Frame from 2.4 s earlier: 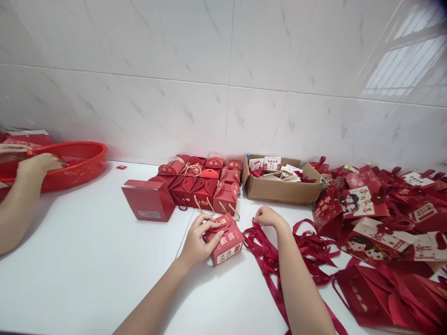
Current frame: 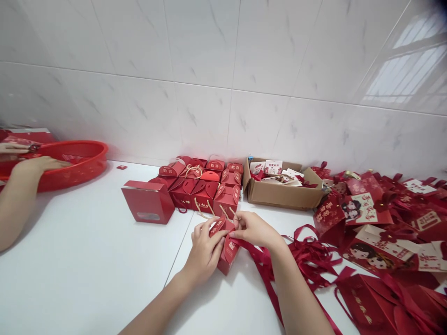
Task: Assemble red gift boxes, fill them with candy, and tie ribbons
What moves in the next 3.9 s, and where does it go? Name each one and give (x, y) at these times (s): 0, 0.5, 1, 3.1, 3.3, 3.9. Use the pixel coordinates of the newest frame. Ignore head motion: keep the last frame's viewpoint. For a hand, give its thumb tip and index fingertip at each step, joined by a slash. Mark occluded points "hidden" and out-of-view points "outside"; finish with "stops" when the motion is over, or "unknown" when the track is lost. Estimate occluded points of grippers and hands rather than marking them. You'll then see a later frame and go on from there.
small red gift box with cord handles: (226, 248) (226, 249) (219, 253) (218, 261) stops
dark red satin ribbon: (256, 256) (257, 258) (251, 258) (237, 268) stops
left hand: (219, 239)/(229, 233) (218, 237)/(225, 238) (206, 230)/(213, 230) (206, 225)/(200, 222) (206, 225)/(201, 223) (206, 221)/(208, 224)
right hand: (233, 236)/(238, 231) (225, 236)/(230, 233) (219, 237)/(219, 242) (221, 231)/(226, 240) unknown

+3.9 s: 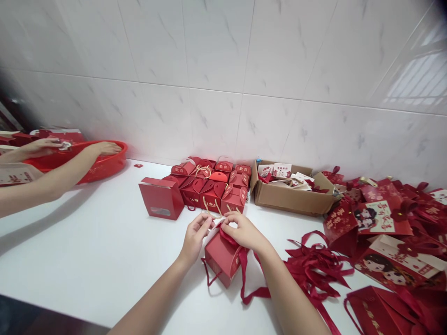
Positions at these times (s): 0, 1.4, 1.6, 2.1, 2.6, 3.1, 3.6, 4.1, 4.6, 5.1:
dark red satin ribbon: (244, 265) (245, 265) (245, 265) (245, 265) (246, 264) (246, 265) (246, 266) (246, 267) (246, 267) (245, 276)
left hand: (213, 218)/(215, 222) (217, 225)/(214, 233) (216, 226)/(213, 233) (216, 225)/(214, 232) (217, 233)/(217, 231) (216, 232)/(216, 233) (215, 232)/(217, 232) (214, 227)/(216, 231) (217, 226)/(214, 235) (199, 210)/(198, 215)
right hand: (223, 225)/(221, 231) (225, 227)/(228, 237) (225, 228)/(228, 238) (223, 225)/(224, 237) (225, 224)/(226, 234) (221, 228)/(223, 236) (224, 230)/(223, 238) (223, 229)/(224, 238) (223, 228)/(223, 237) (255, 271)/(252, 267)

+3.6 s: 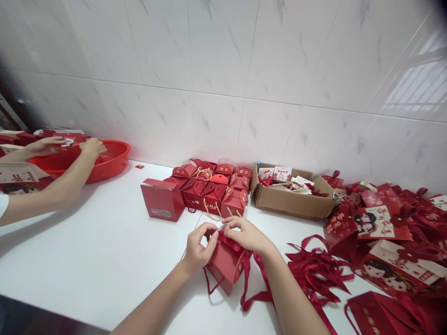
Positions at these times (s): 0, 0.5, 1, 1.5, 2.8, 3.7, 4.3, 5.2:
small red gift box with cord handles: (226, 264) (225, 264) (225, 264) (225, 276) stops
dark red satin ribbon: (247, 269) (247, 270) (247, 270) (246, 278) (251, 270) (245, 277) (237, 317) (215, 268)
left hand: (216, 234)/(217, 234) (215, 229)/(217, 233) (218, 229)/(215, 237) (200, 212)/(200, 217) (196, 194)/(197, 190) (216, 198)/(209, 182) (226, 215)/(220, 200) (243, 221)/(246, 213)
right hand: (225, 232)/(224, 240) (224, 232)/(224, 240) (224, 231)/(224, 240) (256, 274)/(253, 270) (288, 224)/(279, 216) (268, 201)/(263, 198) (258, 228)/(257, 217) (235, 223)/(235, 218)

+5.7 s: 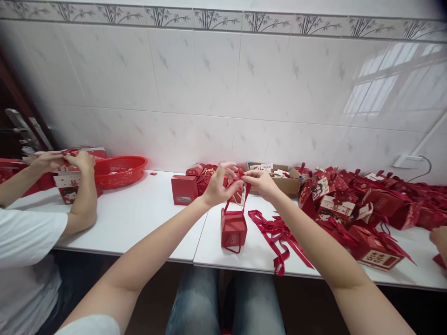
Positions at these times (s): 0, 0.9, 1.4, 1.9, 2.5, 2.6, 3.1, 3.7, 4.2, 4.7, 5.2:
dark red satin ribbon: (237, 203) (235, 195) (235, 194) (233, 220) (233, 223) (233, 223) (233, 218) stops
left hand: (240, 181)/(238, 169) (241, 183)/(241, 175) (219, 188)/(223, 180) (189, 230)/(189, 229) (178, 232)/(179, 229) (178, 231)/(179, 229) (224, 219)/(225, 210) (231, 219)/(231, 219) (224, 209)/(221, 215) (224, 215)/(218, 223) (222, 216)/(217, 219)
right hand: (241, 175)/(240, 178) (244, 184)/(243, 184) (252, 191)/(253, 195) (270, 224)/(271, 227) (279, 227)/(282, 233) (281, 227)/(282, 232) (244, 216)/(243, 214) (237, 220)/(240, 221) (240, 215)/(246, 220) (240, 216)/(251, 225) (247, 213)/(248, 219)

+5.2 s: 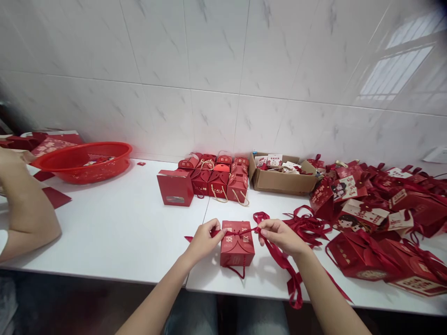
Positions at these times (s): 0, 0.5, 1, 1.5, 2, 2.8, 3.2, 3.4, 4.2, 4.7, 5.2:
small red gift box with cord handles: (237, 244) (237, 244) (237, 244) (237, 244) (237, 244) (237, 244) (237, 244) (237, 244) (234, 251) (232, 252) (232, 255)
left hand: (224, 228)/(217, 233) (235, 227)/(237, 229) (233, 227)/(238, 221) (222, 233)/(215, 247) (242, 214)/(243, 212) (230, 233)/(230, 236) (227, 233)/(232, 236) (228, 231)/(234, 236) (233, 234)/(236, 236) (230, 233)/(236, 235) (227, 235)/(235, 237)
right hand: (259, 231)/(258, 236) (245, 234)/(241, 228) (240, 235)/(235, 235) (237, 232)/(238, 234) (237, 238)/(235, 243) (239, 233)/(237, 231) (240, 233)/(232, 232) (241, 233)/(236, 234) (240, 232)/(234, 237) (251, 237)/(247, 237) (238, 228)/(234, 224)

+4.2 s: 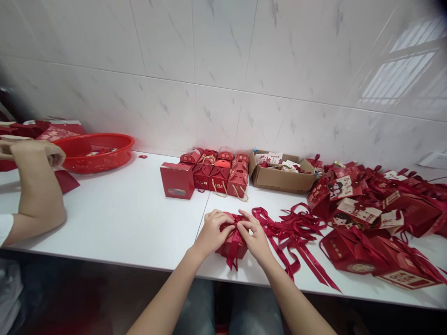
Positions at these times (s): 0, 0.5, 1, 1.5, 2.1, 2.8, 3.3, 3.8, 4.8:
dark red satin ribbon: (236, 225) (235, 225) (233, 227) (231, 228) (228, 234) (233, 230) stops
left hand: (232, 226)/(235, 228) (229, 225)/(235, 227) (226, 225)/(233, 228) (223, 224)/(227, 225) (221, 225)/(225, 228) (229, 227)/(228, 229) (232, 228)/(224, 229) (233, 232)/(230, 225) (232, 231)/(228, 223)
right hand: (238, 224)/(233, 228) (249, 229)/(245, 228) (237, 219)/(233, 216) (241, 228)/(232, 224) (246, 236)/(230, 230) (242, 229)/(236, 229) (241, 224)/(240, 229) (245, 223)/(239, 225) (245, 224)/(241, 226)

